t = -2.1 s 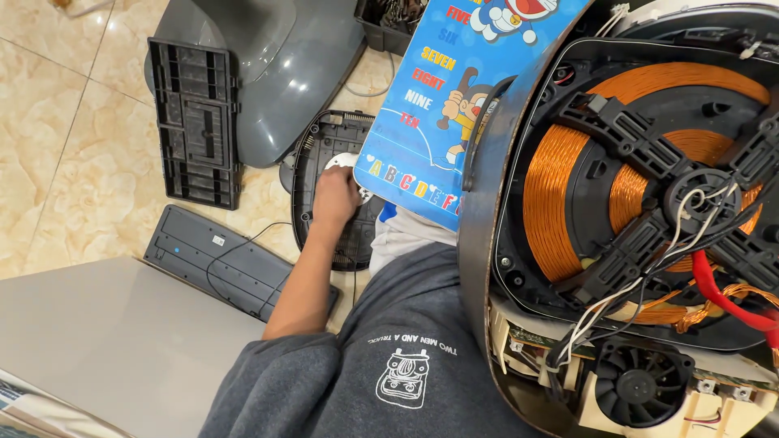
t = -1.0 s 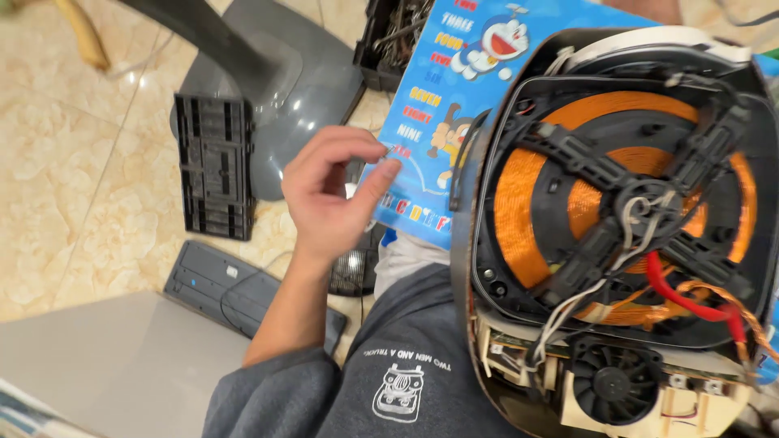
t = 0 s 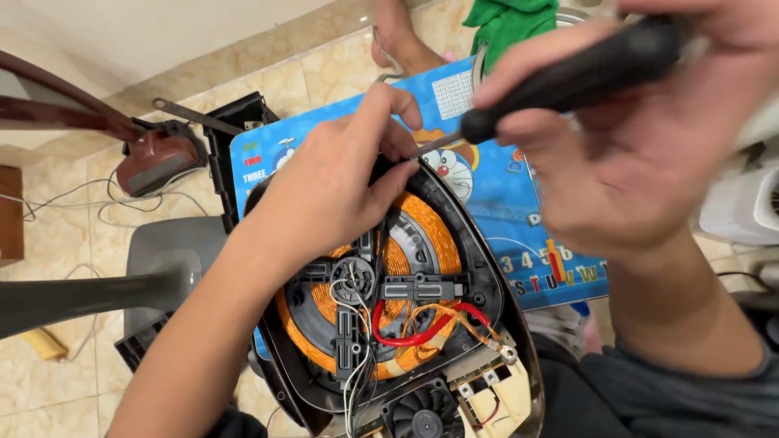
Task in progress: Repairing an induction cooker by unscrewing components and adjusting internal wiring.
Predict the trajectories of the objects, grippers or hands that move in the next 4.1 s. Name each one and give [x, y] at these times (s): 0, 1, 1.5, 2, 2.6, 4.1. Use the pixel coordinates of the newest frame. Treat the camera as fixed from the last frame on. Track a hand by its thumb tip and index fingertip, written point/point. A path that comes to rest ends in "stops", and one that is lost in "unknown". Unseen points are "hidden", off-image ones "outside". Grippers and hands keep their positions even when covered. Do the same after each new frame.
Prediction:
black-handled screwdriver: [548, 92] [442, 82] [408, 82] [397, 105] [395, 148] [385, 134]
left hand: [407, 174]/[408, 130] [400, 169]/[405, 133] [397, 174]/[411, 98] [388, 170]/[398, 141] [382, 178]/[398, 163] [396, 156]/[379, 73]
right hand: [515, 109]/[572, 31] [415, 109]/outside [385, 97]/[387, 12] [370, 130]/[374, 62] [375, 163]/[362, 123] [374, 144]/[382, 125]

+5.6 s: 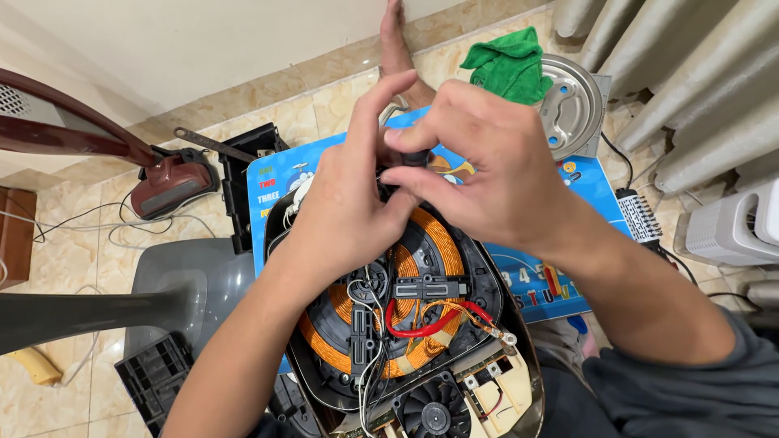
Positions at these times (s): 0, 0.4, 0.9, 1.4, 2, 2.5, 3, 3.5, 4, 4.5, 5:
black-handled screwdriver: [415, 157] [405, 145] [403, 157] [414, 157] [419, 153] [406, 149] [408, 161] [409, 149] [405, 148] [418, 145] [415, 156]
left hand: [404, 185]/[411, 79] [407, 175]/[409, 85] [407, 183]/[414, 86] [404, 185]/[417, 93] [402, 182]/[417, 90] [404, 179]/[410, 90] [399, 187]/[414, 94] [400, 180]/[409, 90] [403, 181]/[411, 92] stops
right hand: [385, 171]/[402, 152] [389, 155]/[410, 138] [398, 168]/[402, 145] [387, 172]/[420, 154] [386, 159]/[395, 146] [397, 164]/[413, 140] [390, 174]/[408, 157] [383, 159]/[414, 143] [394, 162]/[406, 143] [391, 164]/[428, 141] [402, 168]/[416, 150]

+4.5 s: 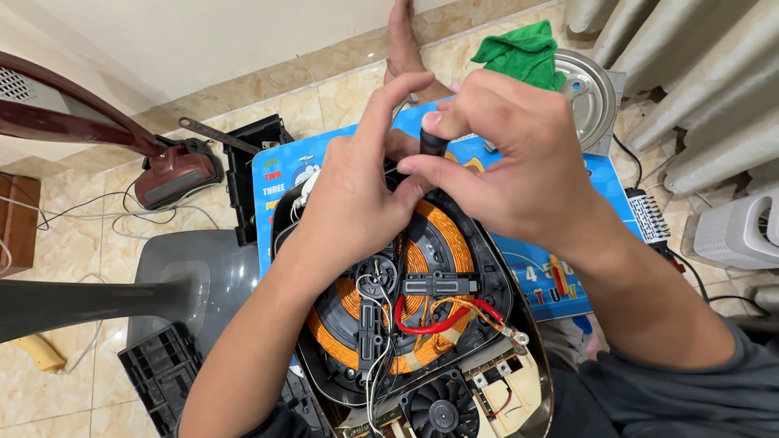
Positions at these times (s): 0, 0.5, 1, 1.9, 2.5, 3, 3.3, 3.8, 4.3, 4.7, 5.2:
left hand: [415, 178]/[428, 83] [417, 181]/[431, 86] [414, 179]/[430, 86] [418, 175]/[429, 93] [416, 169]/[429, 85] [418, 170]/[434, 81] [428, 176]/[438, 81] [432, 165]/[427, 77] [430, 175]/[432, 85] [427, 173]/[423, 75] [406, 173]/[425, 65]
right hand: [403, 160]/[443, 137] [415, 165]/[430, 147] [399, 161]/[432, 136] [408, 159]/[426, 137] [399, 158]/[433, 134] [414, 165]/[431, 145] [416, 171]/[427, 143] [418, 162]/[447, 133] [420, 183]/[451, 137] [475, 146]/[437, 144] [390, 156]/[452, 156]

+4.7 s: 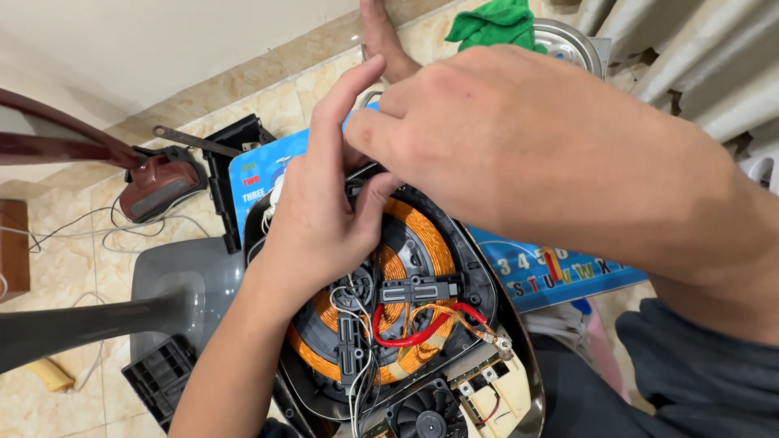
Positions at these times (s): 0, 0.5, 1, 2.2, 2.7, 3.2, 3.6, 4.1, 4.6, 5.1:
left hand: [390, 174]/[371, 67] [366, 178]/[369, 57] [390, 169]/[375, 41] [374, 172]/[372, 36] [391, 167]/[366, 50] [375, 176]/[360, 42] [381, 171]/[363, 42] [390, 191]/[382, 62] [431, 195]/[383, 57] [403, 194]/[368, 58]
right hand: [439, 141]/[397, 142] [351, 159]/[419, 151] [436, 152]/[397, 150] [367, 170]/[383, 25] [418, 143]/[414, 159] [426, 139]/[420, 139] [415, 152]/[414, 148] [424, 173]/[451, 181] [423, 185]/[451, 165] [405, 174]/[402, 159]

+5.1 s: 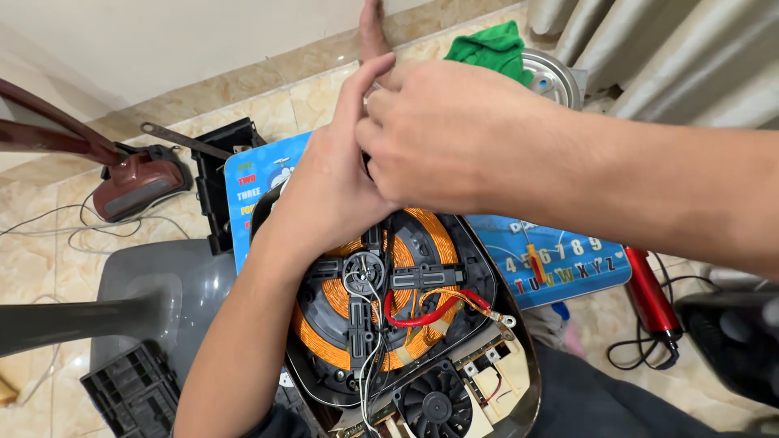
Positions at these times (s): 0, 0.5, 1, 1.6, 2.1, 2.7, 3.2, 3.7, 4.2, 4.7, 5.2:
left hand: [412, 180]/[391, 57] [428, 238]/[395, 126] [427, 239]/[394, 111] [427, 235]/[409, 147] [432, 238]/[397, 124] [433, 235]/[401, 124] [432, 234]/[403, 115] [432, 234]/[403, 151] [432, 228]/[403, 133] [433, 230]/[398, 123] [431, 165]/[410, 61]
right hand: [412, 164]/[409, 153] [424, 154]/[449, 139] [431, 158]/[420, 147] [403, 173]/[416, 165] [426, 166]/[405, 122] [413, 172]/[432, 166] [419, 185]/[406, 144] [375, 174]/[400, 161] [352, 90]/[410, 146] [385, 57]/[429, 119] [475, 126]/[424, 137]

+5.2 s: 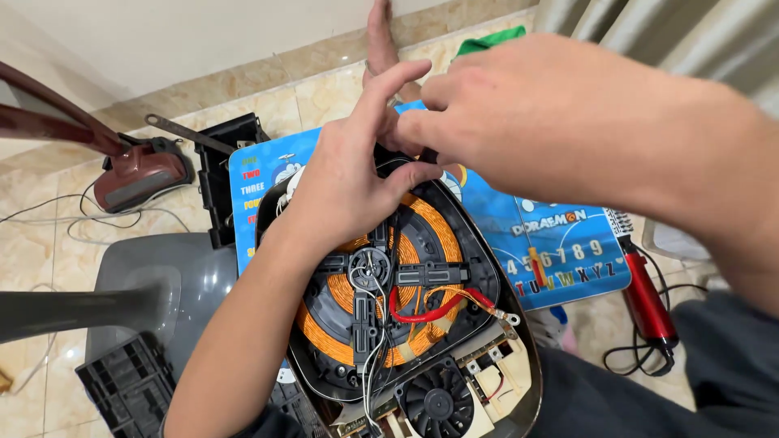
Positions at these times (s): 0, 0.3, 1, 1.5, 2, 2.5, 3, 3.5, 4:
left hand: [440, 172]/[425, 69] [435, 164]/[428, 69] [418, 164]/[428, 71] [426, 174]/[430, 69] [435, 168]/[426, 65] [425, 172]/[420, 59] [428, 167]/[413, 55] [430, 168]/[418, 54] [426, 168]/[419, 47]
right hand: [485, 135]/[434, 144] [455, 147]/[437, 142] [447, 152]/[428, 150] [444, 158]/[452, 158] [453, 153]/[465, 162] [449, 160]/[453, 157] [427, 138]/[441, 119] [451, 144]/[438, 143] [437, 147]/[444, 148]

